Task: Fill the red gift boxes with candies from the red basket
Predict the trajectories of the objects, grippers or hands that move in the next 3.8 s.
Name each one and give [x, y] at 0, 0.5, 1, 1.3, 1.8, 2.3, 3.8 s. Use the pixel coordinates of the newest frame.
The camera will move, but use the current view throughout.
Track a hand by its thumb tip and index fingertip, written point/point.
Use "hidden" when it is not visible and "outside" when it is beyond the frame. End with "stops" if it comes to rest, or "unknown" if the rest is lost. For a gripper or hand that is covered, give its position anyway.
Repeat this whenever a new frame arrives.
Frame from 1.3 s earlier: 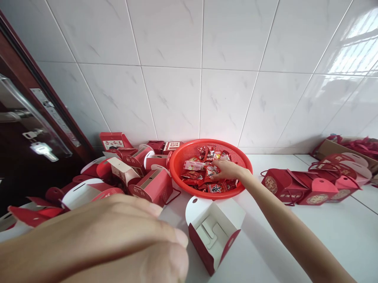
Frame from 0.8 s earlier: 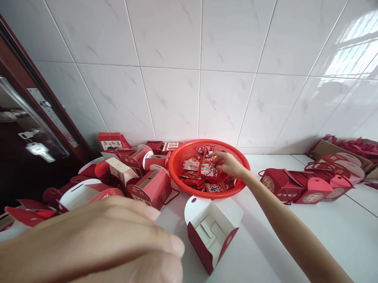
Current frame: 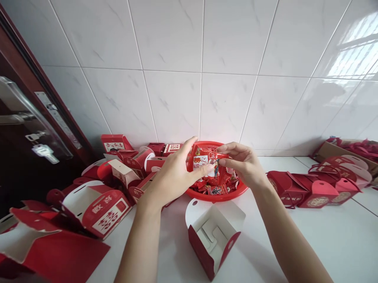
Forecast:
red candy packet with cartoon print: [205, 163] [208, 154] [194, 152] [194, 151] [193, 152] [192, 151] [188, 150]
small red and yellow candy packet: hidden hidden [218, 158] [218, 158] [218, 158] [218, 158] [210, 152]
left hand: [211, 164]/[201, 138] [213, 156]/[202, 136] [200, 154]/[187, 133] [200, 155]/[187, 134] [199, 155]/[187, 133] [195, 155]/[184, 131] [190, 153]/[186, 128]
right hand: [219, 161]/[220, 152] [217, 166]/[209, 157] [220, 191]/[211, 178] [220, 193]/[212, 177] [231, 184]/[213, 175] [231, 163]/[226, 162] [210, 151]/[212, 156]

